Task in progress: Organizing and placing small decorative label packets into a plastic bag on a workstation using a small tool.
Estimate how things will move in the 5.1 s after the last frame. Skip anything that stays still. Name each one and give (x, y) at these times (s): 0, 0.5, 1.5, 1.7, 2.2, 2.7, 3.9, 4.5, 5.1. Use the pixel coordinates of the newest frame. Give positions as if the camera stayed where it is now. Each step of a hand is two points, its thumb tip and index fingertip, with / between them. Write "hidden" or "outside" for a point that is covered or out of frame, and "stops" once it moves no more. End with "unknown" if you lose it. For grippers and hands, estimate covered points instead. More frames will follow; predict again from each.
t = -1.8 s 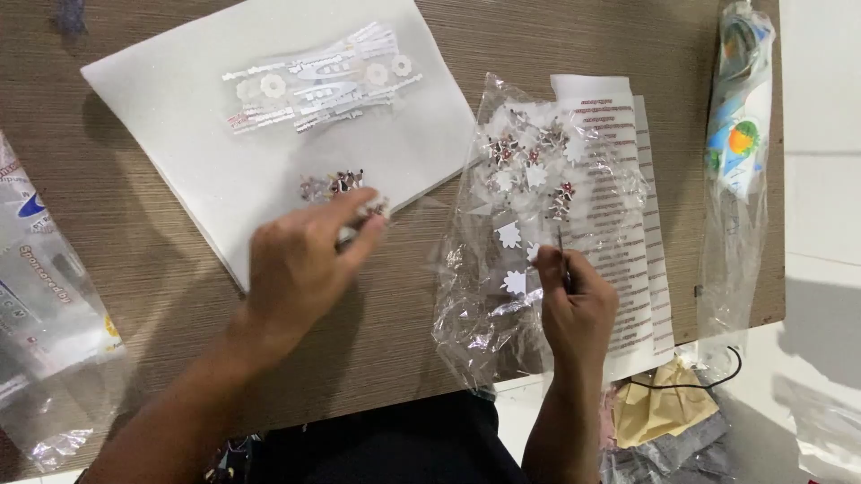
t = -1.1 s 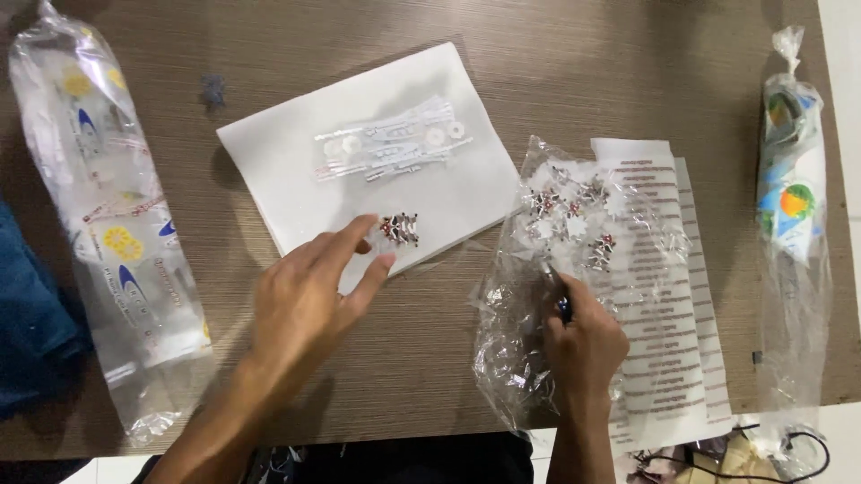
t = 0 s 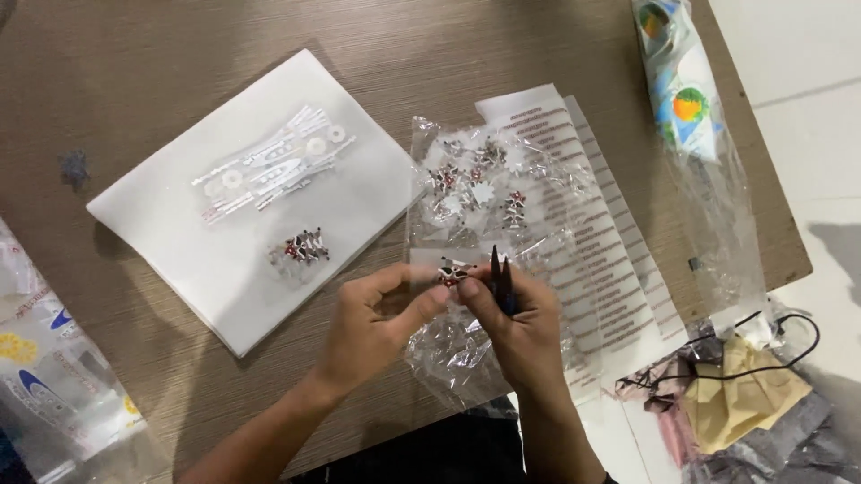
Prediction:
dark thread snips: (502, 282) (496, 283) (420, 269) (423, 271) (424, 272) (431, 274) (434, 273) (441, 274) (448, 282)
red and black emblem label: (453, 273) (438, 271) (385, 252) (389, 254) (393, 256) (399, 260) (409, 267) (422, 272) (430, 281)
left hand: (452, 299)/(450, 283) (436, 289)/(441, 271) (396, 267)/(397, 287) (399, 273)/(392, 299) (405, 278)/(405, 283) (411, 290)/(416, 275) (418, 294)/(426, 298) (433, 300)/(438, 301) (445, 304)/(439, 327)
right hand: (461, 276)/(465, 274) (454, 277)/(453, 278) (437, 278)/(438, 322) (439, 281)/(442, 323) (442, 279)/(445, 323) (447, 283)/(452, 327) (447, 282)/(444, 321) (456, 283)/(444, 318) (460, 283)/(445, 318)

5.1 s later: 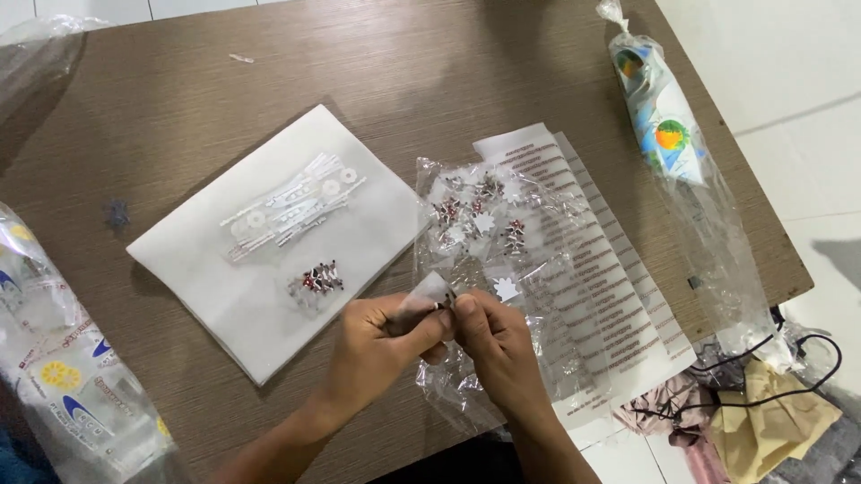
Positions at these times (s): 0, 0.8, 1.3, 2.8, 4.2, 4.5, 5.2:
dark thread snips: (453, 301) (529, 277) (496, 323) (470, 322) (462, 319) (463, 321) (463, 314)
red and black emblem label: (437, 300) (422, 294) (330, 277) stops
red and black emblem label: hidden (488, 318) hidden (446, 340) (416, 322) (417, 325) (416, 318)
left hand: (452, 321)/(446, 343) (422, 312)/(425, 306) (319, 300)/(280, 251) (437, 353)/(440, 338) unknown
right hand: (465, 301)/(452, 336) (527, 291)/(498, 305) (468, 341)/(486, 279) (463, 321)/(425, 313) (432, 324)/(433, 329) (434, 326)/(436, 338) (428, 323)/(429, 324)

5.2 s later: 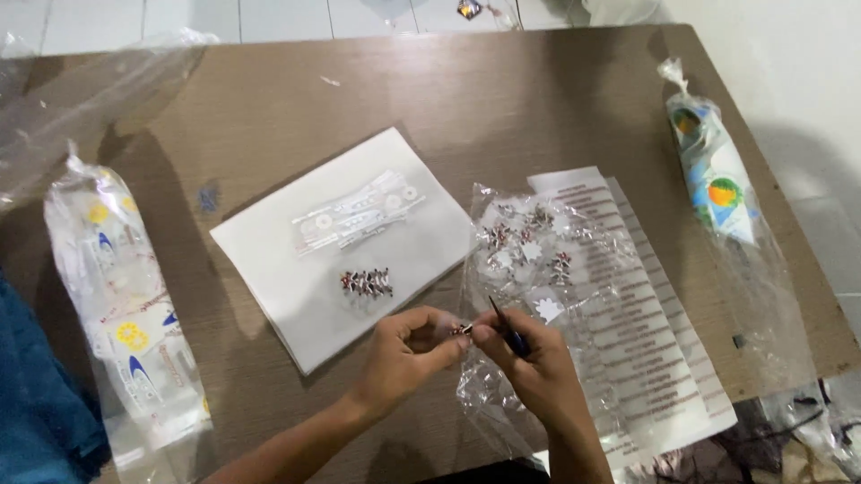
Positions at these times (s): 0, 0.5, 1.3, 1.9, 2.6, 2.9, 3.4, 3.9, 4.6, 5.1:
dark thread snips: (509, 331) (495, 313) (500, 325) (486, 327) (449, 332) stops
red and black emblem label: (461, 329) (438, 313) (450, 339) (449, 329) (427, 319) (429, 322) stops
left hand: (466, 342)/(466, 332) (439, 323)/(439, 316) (449, 343)/(452, 336) (443, 339)/(447, 334) (425, 324)/(427, 319) (428, 322)/(429, 315) stops
right hand: (475, 335)/(474, 336) (487, 316)/(469, 336) (475, 327)/(471, 337) (466, 329)/(464, 340) (460, 336)/(448, 367) (455, 332)/(444, 370) (459, 332)/(448, 368) (459, 332)/(448, 367) (458, 332)/(450, 371) (457, 332)/(449, 374)

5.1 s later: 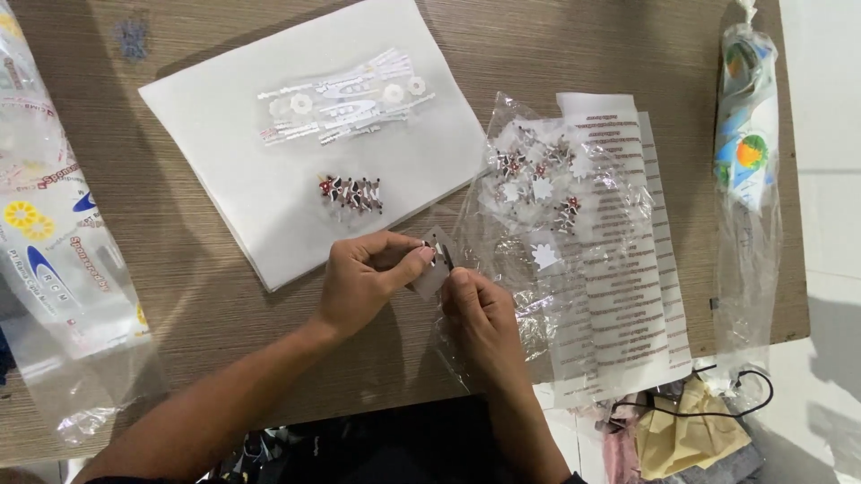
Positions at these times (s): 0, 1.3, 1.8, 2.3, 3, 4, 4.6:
dark thread snips: (448, 261) (447, 256) (448, 255) (447, 255) (449, 253) (560, 271) (542, 273)
red and black emblem label: (429, 253) (432, 255) (433, 255) (434, 257) (435, 260) (368, 196) (365, 197)
red and black emblem label: (543, 254) (543, 254) (543, 254) (543, 254) (543, 254) hidden (514, 266)
left hand: (430, 254)/(430, 245) (433, 257)/(432, 250) (435, 258)/(434, 251) (435, 261)/(437, 254) (435, 265)/(437, 257) (393, 205)/(370, 173) (426, 274)/(433, 247)
right hand: (460, 267)/(442, 310) (457, 260)/(445, 310) (459, 259)/(448, 310) (460, 259)/(447, 307) (460, 254)/(449, 301) (524, 266)/(556, 252) (502, 266)/(538, 250)

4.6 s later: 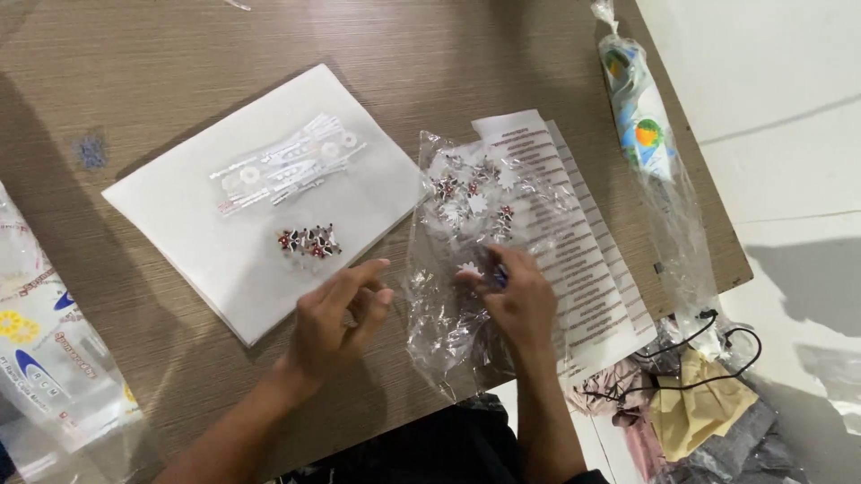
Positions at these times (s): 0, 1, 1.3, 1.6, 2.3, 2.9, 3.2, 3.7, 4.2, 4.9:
dark thread snips: (495, 273) (438, 289) (445, 276) (444, 279) (443, 265) (435, 265) (422, 269) (433, 276) (416, 308) (404, 291)
red and black emblem label: (470, 273) (397, 298) (384, 271) (383, 282) (381, 274) (374, 270) (374, 276) (383, 279) (373, 274) (379, 277)
left hand: (385, 295)/(386, 270) (389, 289)/(399, 297) (381, 278)/(378, 273) (390, 288)/(385, 269) (348, 263)/(376, 253) (378, 283)/(370, 276) (383, 290)/(384, 277) (392, 292)/(388, 277) (379, 284)/(381, 279) (385, 286)/(385, 279)
right hand: (458, 276)/(487, 255) (417, 294)/(403, 287) (418, 288)/(412, 286) (404, 284)/(405, 286) (407, 271)/(404, 273) (398, 276)/(399, 255) (392, 276)/(390, 271) (404, 281)/(407, 283) (425, 297)/(405, 319) (418, 290)/(405, 324)

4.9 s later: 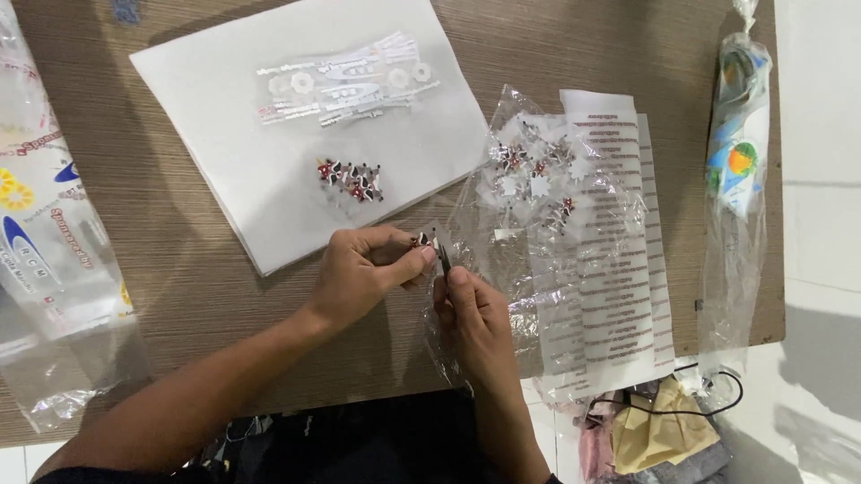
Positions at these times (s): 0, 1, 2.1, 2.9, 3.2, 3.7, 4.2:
left hand: (429, 254)/(430, 245) (431, 255)/(433, 251) (434, 261)/(435, 257) (434, 263)/(436, 259) (435, 264)/(435, 260) stops

